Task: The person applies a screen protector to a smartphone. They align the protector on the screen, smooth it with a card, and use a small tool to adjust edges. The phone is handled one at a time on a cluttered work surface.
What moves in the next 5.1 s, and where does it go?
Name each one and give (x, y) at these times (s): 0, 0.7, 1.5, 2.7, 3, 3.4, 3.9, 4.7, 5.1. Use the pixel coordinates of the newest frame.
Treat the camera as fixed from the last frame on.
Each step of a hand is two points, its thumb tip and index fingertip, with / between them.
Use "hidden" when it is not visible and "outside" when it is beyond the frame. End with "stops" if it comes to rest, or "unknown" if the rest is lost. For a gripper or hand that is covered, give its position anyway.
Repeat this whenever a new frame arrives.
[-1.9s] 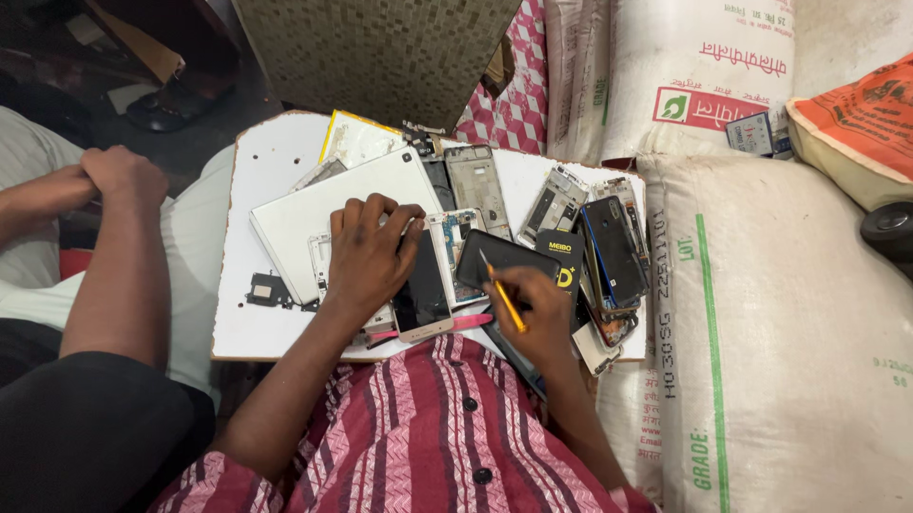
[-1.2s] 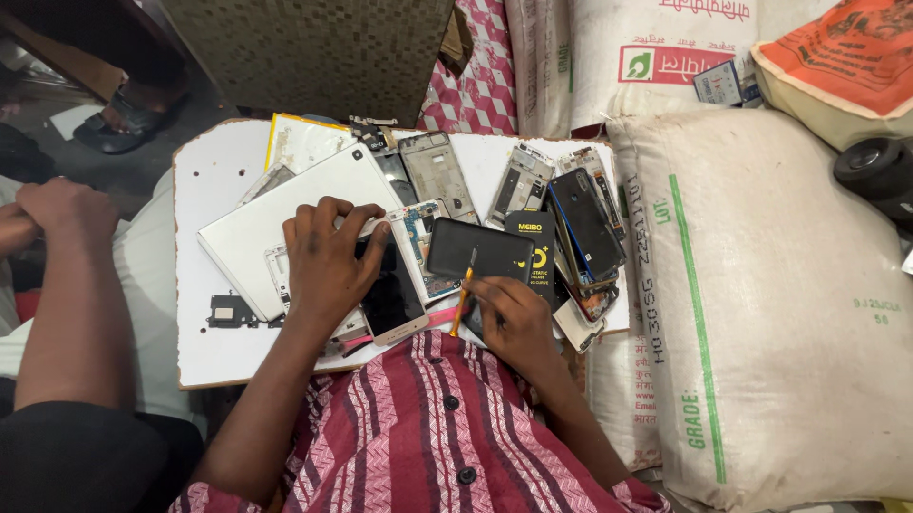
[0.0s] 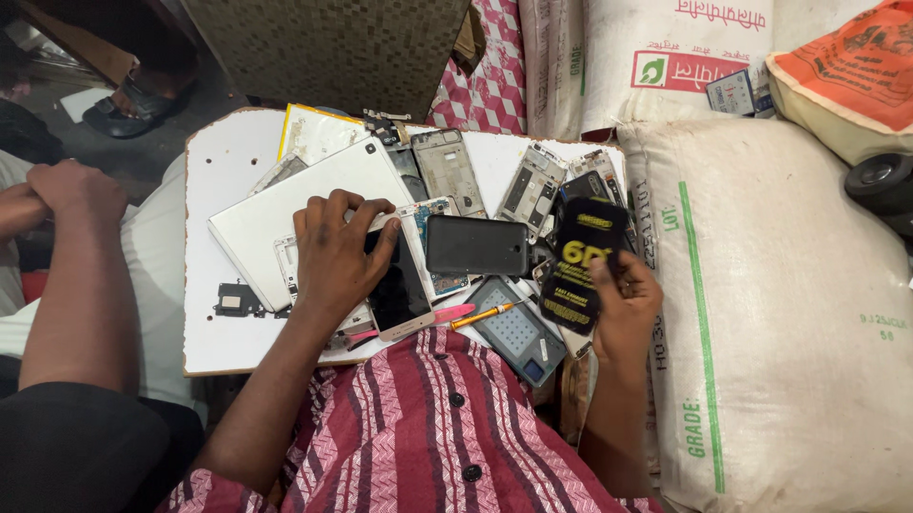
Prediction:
black 6D screen protector card: (582, 264) (485, 267) (456, 214) (460, 220) (453, 229) (455, 233) (426, 244) (484, 253) (478, 243)
gold smartphone with dark screen: (395, 281) (392, 282) (393, 294) (390, 299) (389, 299) (391, 301) (383, 304) (388, 301) (391, 300)
left hand: (396, 224)/(387, 207) (392, 227)/(385, 212) (400, 229)/(385, 226) (396, 232)/(379, 233) (398, 232)/(376, 236) (400, 232)/(377, 236) (388, 227)/(373, 239) (401, 267)/(392, 234) (397, 260)/(388, 238)
right hand: (592, 261)/(605, 245) (464, 325)/(458, 315) (425, 252)/(427, 248) (414, 264)/(417, 259) (411, 264)/(414, 256) (409, 263)/(412, 257) (400, 268)/(404, 258) (420, 271)/(426, 258) (415, 267)/(419, 255)

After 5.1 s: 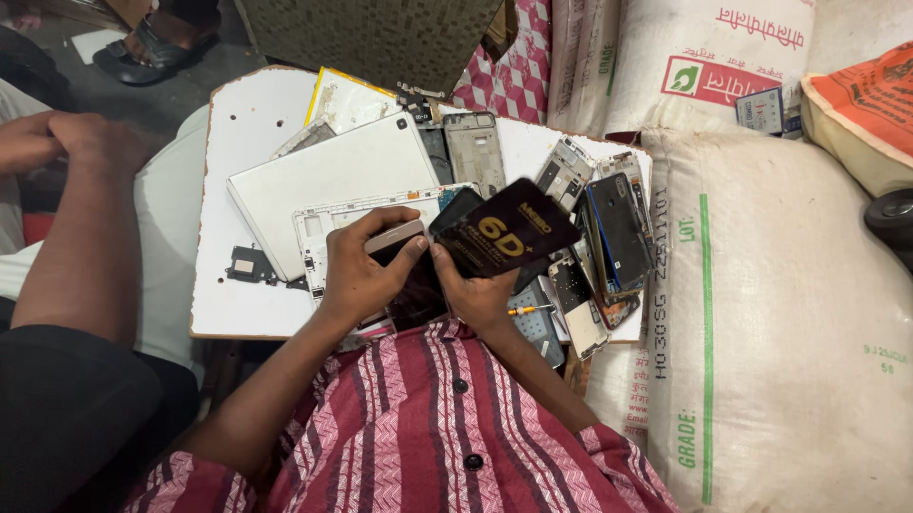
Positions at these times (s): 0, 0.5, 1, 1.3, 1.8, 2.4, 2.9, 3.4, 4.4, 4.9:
black 6D screen protector card: (506, 232) (481, 251) (449, 261) (447, 261) (449, 266) (494, 244) (474, 259) (451, 263) (559, 350) (564, 344)
gold smartphone with dark screen: (411, 281) (408, 281) (408, 285) (407, 286) (406, 285) (408, 283) (409, 283) (409, 283) (473, 383) (471, 396)
left hand: (421, 241)/(414, 217) (407, 237)/(409, 208) (407, 237)/(402, 213) (407, 238)/(396, 216) (399, 235)/(375, 214) (401, 233)/(376, 215) (401, 232)/(381, 217) (402, 232)/(383, 216) (485, 338)/(487, 324) (484, 351)/(484, 342)
right hand: (437, 250)/(443, 238) (427, 250)/(433, 240) (428, 253)/(437, 242) (425, 247)/(433, 240) (428, 256)/(435, 244) (434, 248)/(439, 240) (431, 248)/(434, 243) (430, 249)/(440, 244) (500, 346)/(505, 340) (504, 371)/(506, 360)

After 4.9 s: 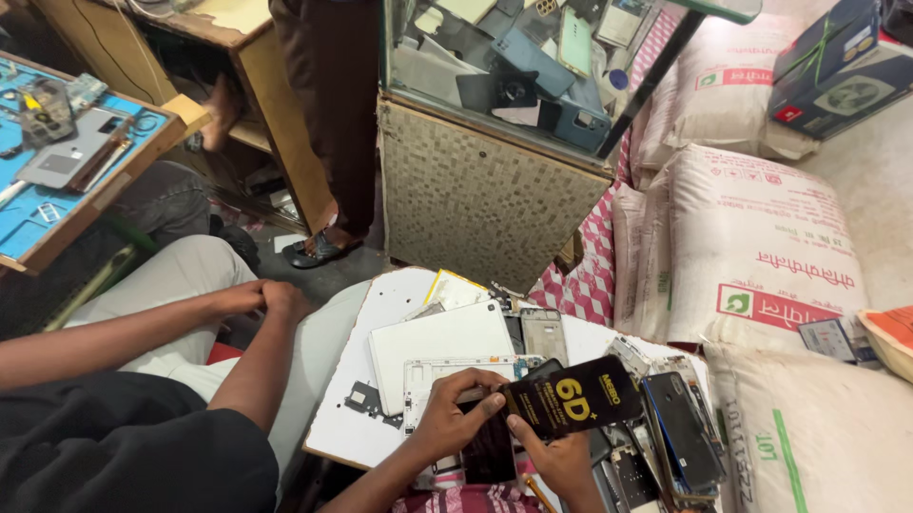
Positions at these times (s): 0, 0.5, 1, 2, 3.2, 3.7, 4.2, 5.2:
black 6D screen protector card: (573, 398) (569, 342) (542, 306) (527, 314) (521, 325) (513, 333) (495, 338) (499, 349)
gold smartphone with dark screen: (486, 440) (471, 386) (462, 326) (457, 319) (452, 325) (449, 323) stops
left hand: (500, 397)/(500, 390) (479, 353)/(477, 320) (466, 296)/(463, 265) (460, 286)/(457, 258) (457, 288)/(455, 258) (456, 285)/(450, 252) (456, 284)/(452, 256) (448, 286)/(441, 259)
right hand: (516, 420)/(518, 410) (512, 355)/(506, 357) (486, 289)/(485, 287) (479, 286)/(489, 282) (465, 289)/(471, 277) (466, 288)/(477, 284) (459, 293)/(471, 283) (461, 299)/(475, 293)

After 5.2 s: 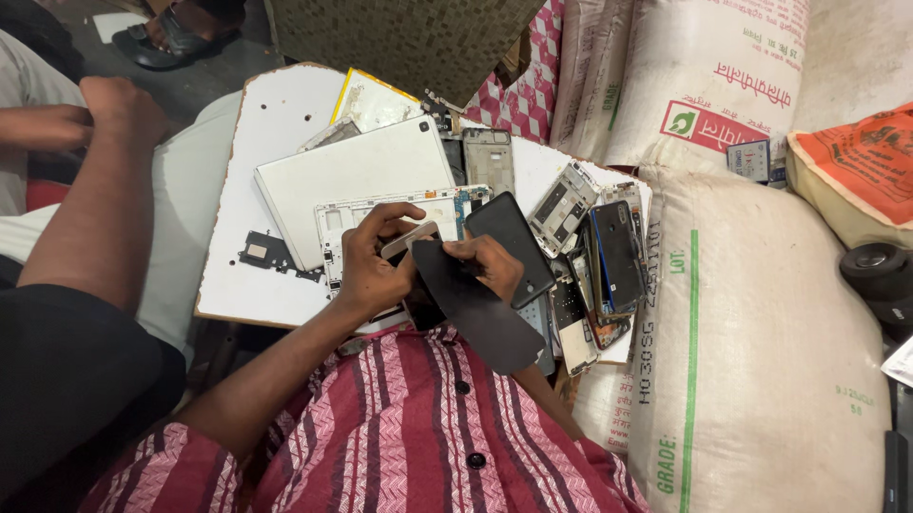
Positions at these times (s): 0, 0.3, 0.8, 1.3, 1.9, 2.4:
black 6D screen protector card: (476, 306) (480, 314) (479, 302) (478, 291) (476, 284) (490, 276)
left hand: (425, 240)/(418, 211) (425, 237)/(415, 212) (415, 236)/(426, 210) (398, 244)/(423, 206) (408, 261)/(427, 200) (429, 262)/(436, 194)
right hand: (439, 255)/(453, 249) (443, 265)/(455, 259) (448, 253)/(455, 248) (439, 249)/(449, 241) (436, 242)/(443, 227) (439, 253)/(438, 231)

